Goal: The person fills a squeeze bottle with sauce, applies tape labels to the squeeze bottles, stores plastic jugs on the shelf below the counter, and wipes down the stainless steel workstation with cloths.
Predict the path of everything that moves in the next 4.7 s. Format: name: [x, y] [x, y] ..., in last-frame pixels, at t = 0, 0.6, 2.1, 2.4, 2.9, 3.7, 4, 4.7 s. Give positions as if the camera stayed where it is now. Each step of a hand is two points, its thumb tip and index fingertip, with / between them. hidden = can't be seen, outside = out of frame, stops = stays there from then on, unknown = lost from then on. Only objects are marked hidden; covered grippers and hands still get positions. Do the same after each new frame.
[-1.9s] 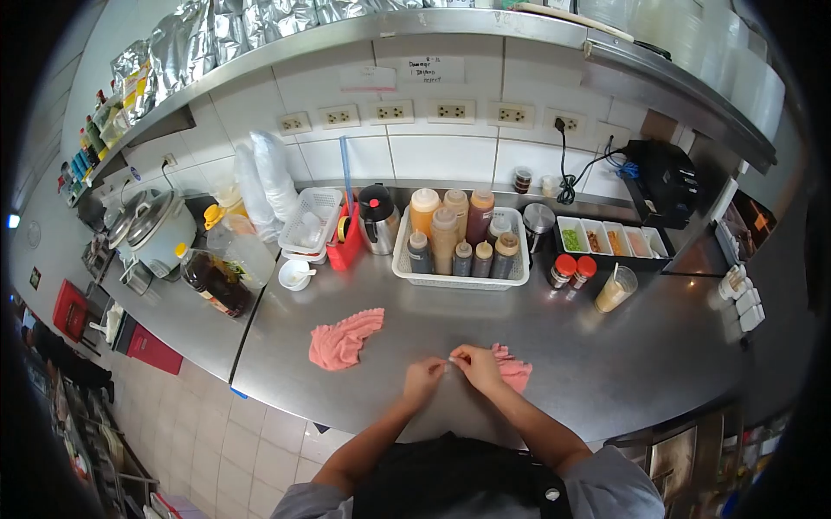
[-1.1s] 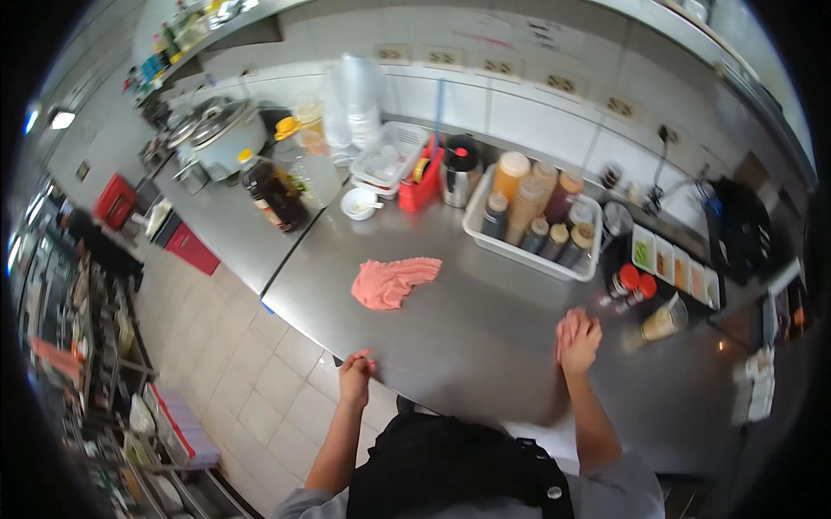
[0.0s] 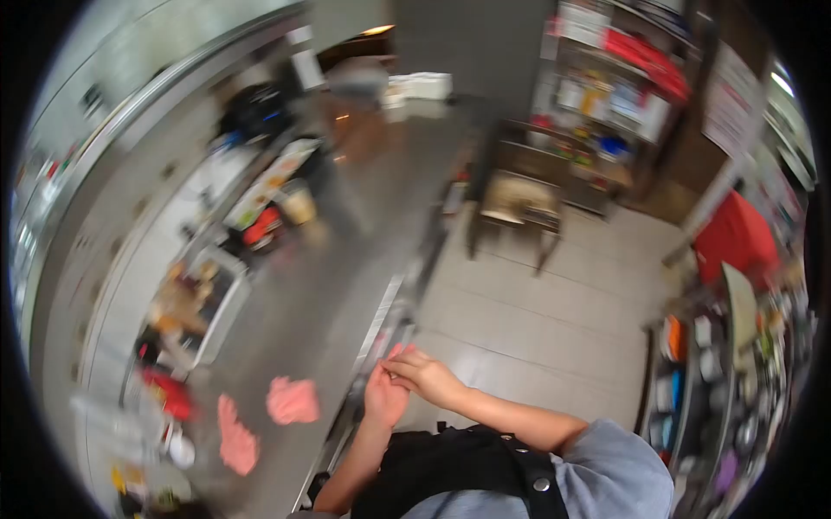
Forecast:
left hand: [380, 359]/[401, 346] [631, 356]/[628, 371] [689, 381]/[684, 375] [611, 420]/[603, 416] [519, 508]/[519, 501] outside [422, 513]/outside outside
right hand: [398, 382]/[387, 362] [634, 380]/[632, 376] [744, 376]/[745, 379] [695, 381]/[695, 376] [633, 435]/[630, 428] [578, 440]/[580, 441] [522, 398]/[519, 400] [278, 420]/[272, 411]

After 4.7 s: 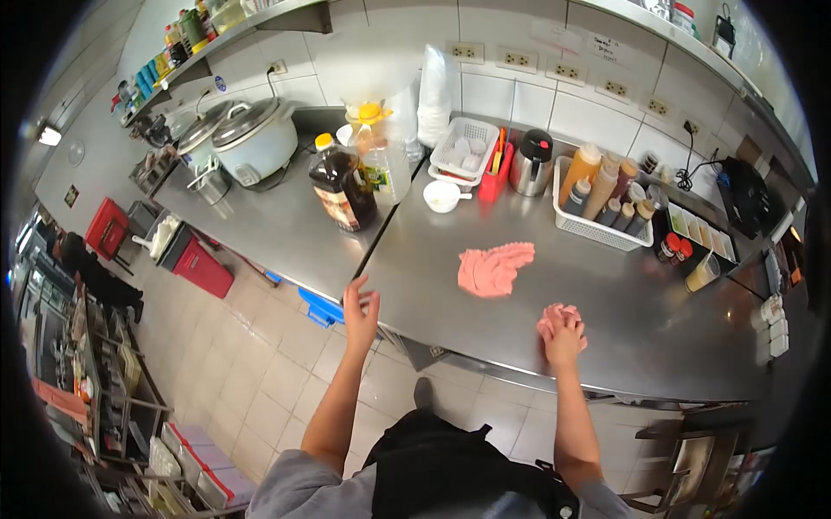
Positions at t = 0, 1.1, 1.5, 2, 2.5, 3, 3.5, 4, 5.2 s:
dark sauce jug with yellow cap: [343, 187] [343, 187] [343, 187] [343, 187] [307, 188] [373, 328] [500, 442] [535, 389] hidden
clear plastic jug with yellow cap and handle: [380, 158] [373, 153] [357, 175] [330, 234] [364, 290] [469, 480] outside [480, 499] [507, 379]
left hand: [376, 295]/[368, 279] [314, 201]/[300, 195] [305, 213]/[299, 198] [323, 207]/[334, 190] [320, 185]/[321, 189] [363, 314]/[351, 316] [486, 439]/[493, 433] [534, 386]/[533, 385] [494, 370]/[495, 375]
right hand: [550, 324]/[557, 315] [374, 137]/[396, 115] [344, 148]/[357, 134] [317, 220]/[332, 198] [325, 277]/[362, 267] [460, 467]/[487, 479] [494, 515]/outside [488, 496]/[491, 508] [537, 380]/[543, 383]

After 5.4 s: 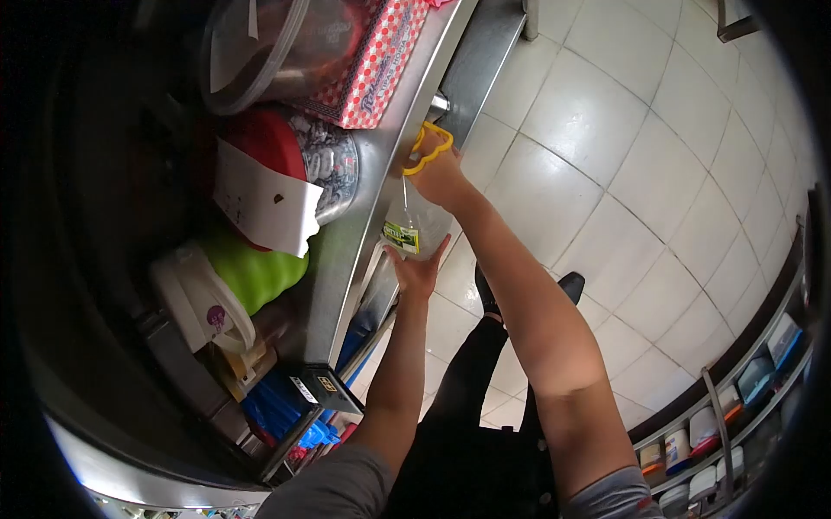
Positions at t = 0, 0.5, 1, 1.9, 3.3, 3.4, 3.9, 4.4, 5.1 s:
larger pink cloth: [143, 396] [143, 396] [143, 396] [129, 364] [108, 336] [109, 335] [88, 363] stops
clear plastic jug with yellow cap and handle: [415, 210] [421, 171] hidden hidden hidden hidden hidden hidden hidden
left hand: [381, 242]/[408, 221] [388, 190]/[399, 182] [429, 413]/[418, 411] [129, 382]/[115, 356] [80, 351]/[71, 334] [81, 352]/[72, 334] [54, 387]/[46, 369] unknown
right hand: [395, 166]/[404, 135] [371, 185]/[371, 142] [617, 411]/[622, 403] [122, 449]/[97, 421] unknown

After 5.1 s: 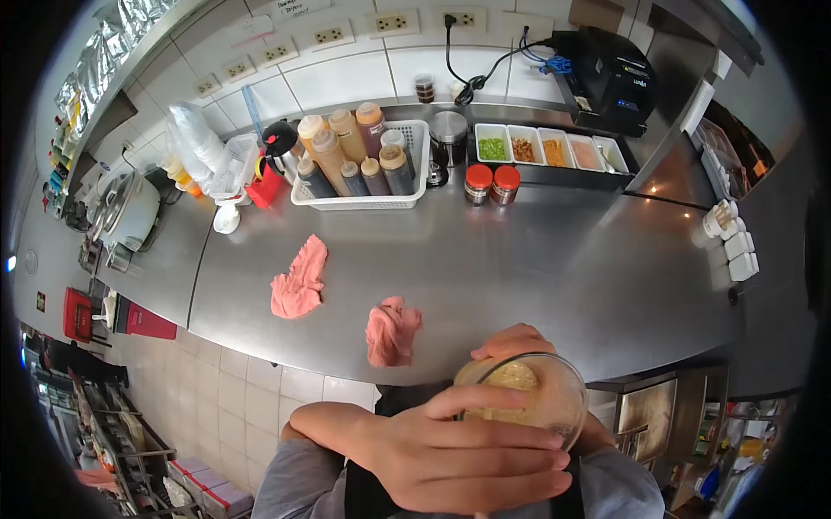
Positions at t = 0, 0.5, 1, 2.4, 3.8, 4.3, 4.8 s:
small crumpled pink cloth: [392, 331] [392, 331] [392, 331] [392, 331] [395, 316] [403, 288] [410, 256]
glass of iced drink with straw: [522, 400] [548, 420] [543, 390] [531, 372] [614, 226] [628, 202] [628, 202]
left hand: [507, 497]/[551, 469] [563, 517]/[587, 500] [576, 495]/[597, 470] [565, 487]/[584, 454] [429, 357]/[433, 309] [421, 306]/[410, 274] [427, 267]/[418, 238]
right hand: [486, 407]/[489, 350] [507, 409]/[516, 369] [501, 397]/[519, 356] [495, 395]/[514, 349] [595, 230]/[619, 220] [591, 223]/[606, 213] [506, 152]/[516, 150]

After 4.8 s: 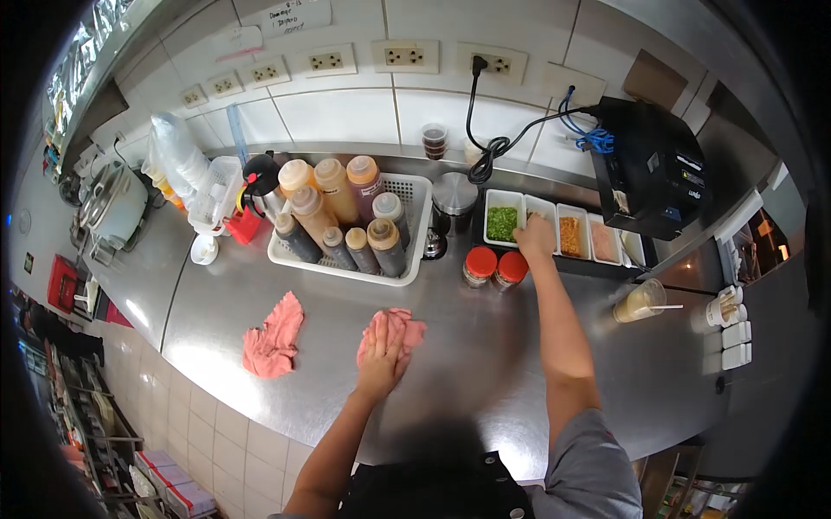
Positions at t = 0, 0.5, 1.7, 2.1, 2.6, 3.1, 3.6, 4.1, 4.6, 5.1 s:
small crumpled pink cloth: [392, 337] [390, 335] [398, 427] [398, 427] [398, 427] [398, 427] [398, 427] hidden hidden hidden
white tub of chopped green onions: [503, 218] [488, 340] [460, 401] [460, 401] [460, 401] hidden hidden hidden hidden hidden
white tub of brown fried topping: [540, 221] [540, 336] [499, 394] [499, 394] [499, 394] hidden hidden hidden hidden hidden
left hand: [408, 356]/[402, 325] [404, 355]/[402, 325] [477, 499]/[486, 491] [486, 513]/[487, 507] [580, 514]/[577, 511] outside outside outside outside outside
right hand: [517, 231]/[529, 230] [511, 352]/[522, 351] outside outside outside outside outside outside outside outside

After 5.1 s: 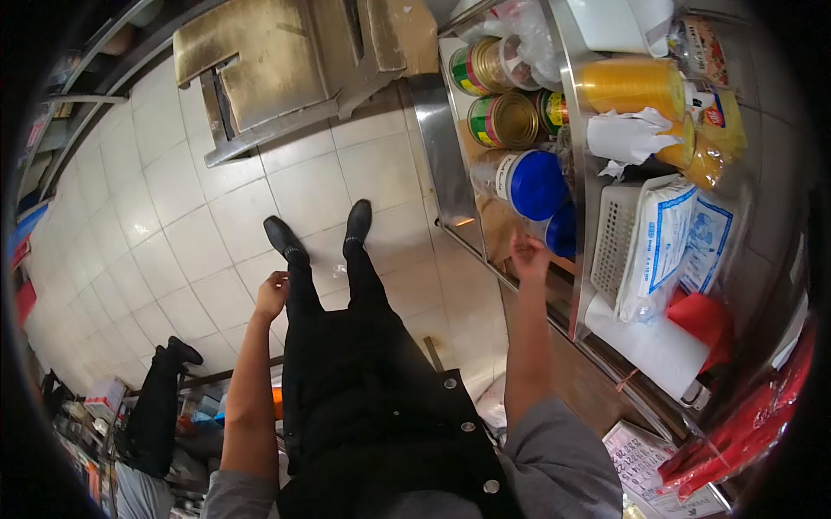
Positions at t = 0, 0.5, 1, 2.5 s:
clear jar with blue lid: [556, 230] [548, 235] [519, 247] [517, 233]
left hand: [287, 281]/[287, 274] [278, 273]/[278, 267] [302, 267]/[302, 260] [307, 261]/[308, 256]
right hand: [540, 230]/[528, 228] [556, 251]/[548, 244] [533, 273]/[527, 271] [506, 192]/[533, 183]

